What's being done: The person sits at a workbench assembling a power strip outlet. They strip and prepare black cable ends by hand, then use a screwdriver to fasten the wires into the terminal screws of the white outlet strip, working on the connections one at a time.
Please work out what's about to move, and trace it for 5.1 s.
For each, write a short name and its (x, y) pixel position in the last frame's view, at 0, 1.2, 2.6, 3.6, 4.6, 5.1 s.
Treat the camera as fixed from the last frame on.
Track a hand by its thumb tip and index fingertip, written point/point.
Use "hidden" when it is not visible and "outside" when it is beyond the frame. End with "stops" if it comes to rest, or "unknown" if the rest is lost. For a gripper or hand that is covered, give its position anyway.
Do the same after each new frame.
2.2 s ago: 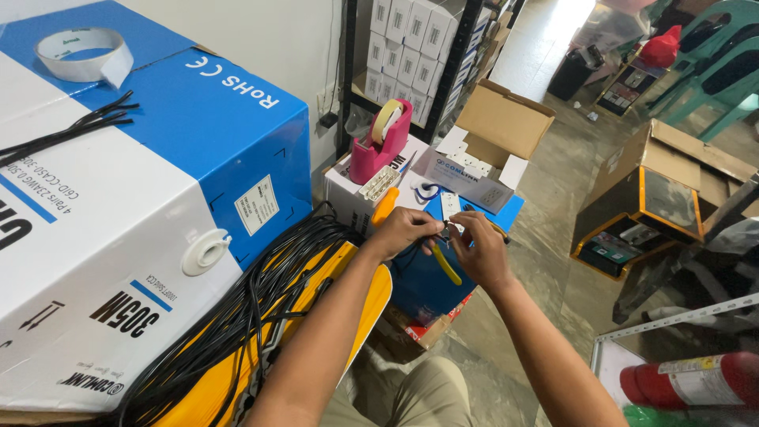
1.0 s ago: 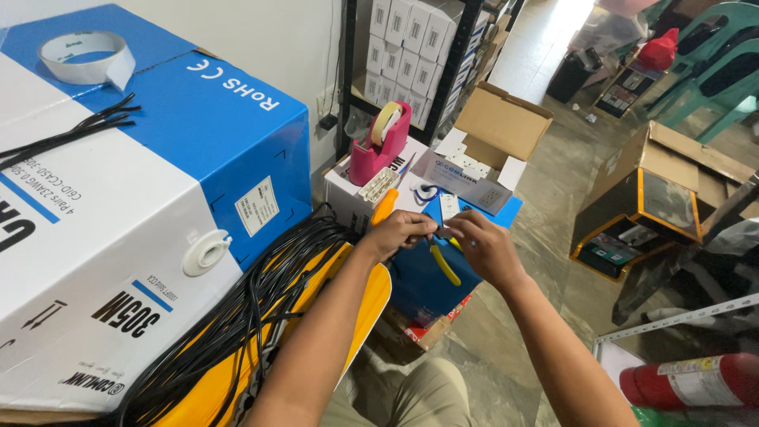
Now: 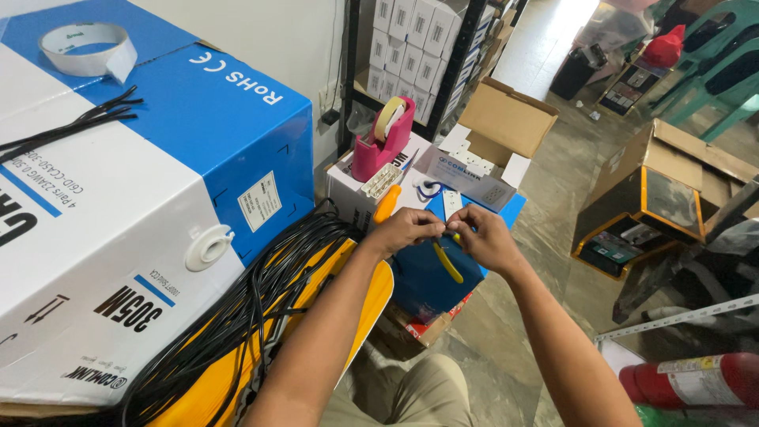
short black cable piece: (434, 232) (433, 223) (424, 226) (423, 224) (420, 214) (418, 215)
left hand: (440, 229)/(442, 234) (444, 222)/(439, 220) (435, 209)/(443, 210) (435, 212)/(439, 211) stops
right hand: (451, 224)/(452, 227) (450, 217)/(448, 222) (457, 210)/(452, 222) (454, 213)/(451, 216) (483, 218)/(486, 214) (474, 215)/(479, 222)

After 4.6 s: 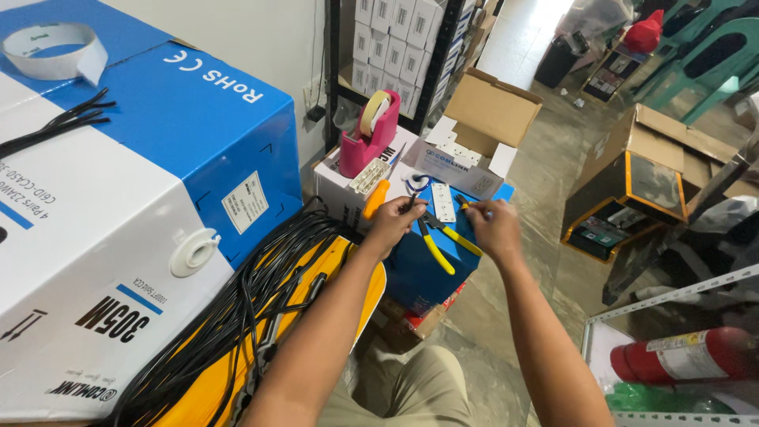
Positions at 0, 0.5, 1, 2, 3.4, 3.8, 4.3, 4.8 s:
white outlet strip: (442, 202) (445, 197) (443, 198) (430, 208) stops
right hand: (471, 209)/(475, 205) (463, 206)/(469, 213) (461, 201)/(471, 206) (444, 201)/(447, 199) (435, 206)/(433, 202) (434, 207)/(431, 203) (435, 209)/(435, 209) (427, 217)/(426, 207)

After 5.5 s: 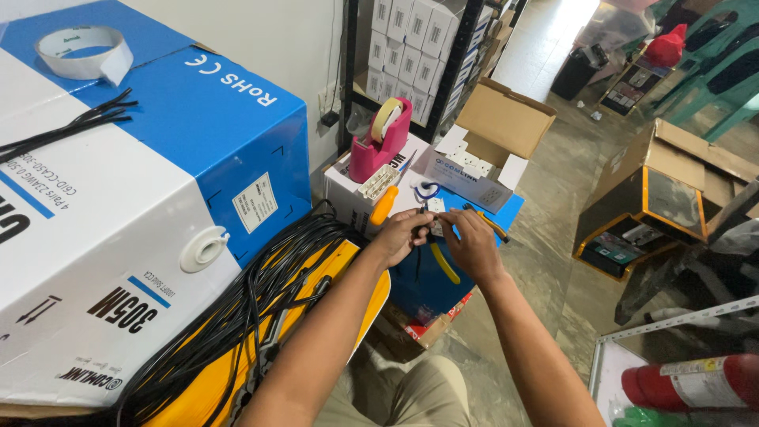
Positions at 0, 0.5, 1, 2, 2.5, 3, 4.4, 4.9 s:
left hand: (428, 215)/(432, 218) (439, 223)/(439, 229) (441, 224)/(438, 231) (441, 227)/(446, 230) (444, 230)/(446, 232) stops
right hand: (441, 222)/(443, 216) (448, 228)/(449, 222) (449, 234)/(450, 229) (452, 237)/(457, 227) (454, 243)/(453, 230) (452, 242)/(454, 231) (460, 233)/(456, 230) (457, 233)/(458, 238)

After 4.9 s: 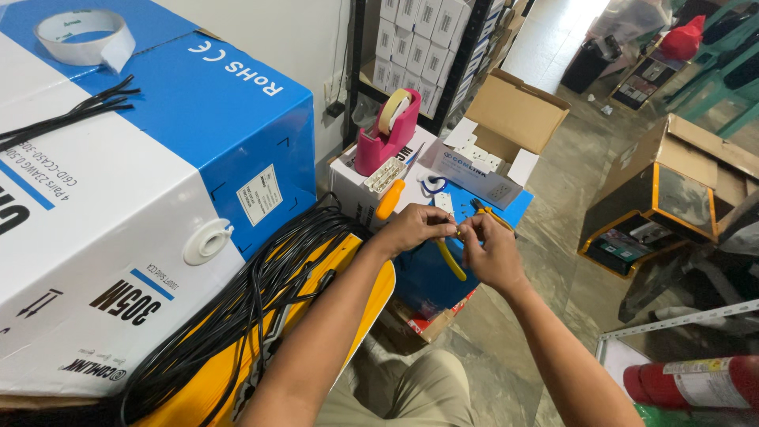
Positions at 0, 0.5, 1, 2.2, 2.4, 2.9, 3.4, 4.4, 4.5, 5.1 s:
right hand: (463, 227)/(465, 233) (464, 244)/(456, 230) (462, 247)/(460, 237) (467, 234)/(468, 241) (471, 226)/(466, 234) (463, 234)/(463, 229) (462, 248)/(467, 242) (472, 226)/(464, 231) (467, 231)/(466, 226) (464, 223)/(467, 227)

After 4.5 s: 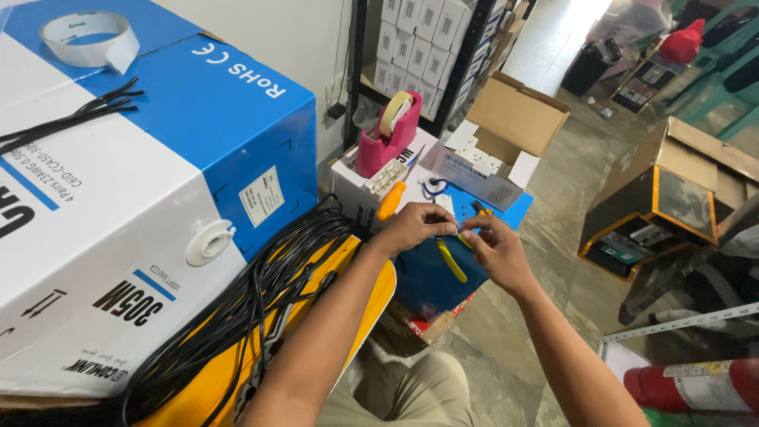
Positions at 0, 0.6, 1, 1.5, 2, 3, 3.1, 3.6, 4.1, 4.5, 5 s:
short black cable piece: (439, 230) (436, 235) (443, 228) (443, 231) (436, 232) (444, 233) (442, 233) (424, 224) (430, 220) stops
left hand: (452, 230)/(454, 224) (454, 229)/(456, 226) (454, 229)/(454, 221) (455, 237)/(454, 229) (455, 231)/(457, 227) (455, 245)/(457, 237) (457, 241)/(458, 234) (434, 201)/(445, 198) (441, 216)/(445, 209) stops
right hand: (467, 233)/(466, 228) (464, 225)/(467, 229) (472, 223)/(469, 226) (462, 233)/(469, 238) (471, 232)/(472, 222) (465, 242)/(465, 249) (472, 237)/(470, 242) (482, 219)/(481, 217) (470, 216)/(472, 215) (476, 221)/(476, 219) (470, 215)/(477, 215)

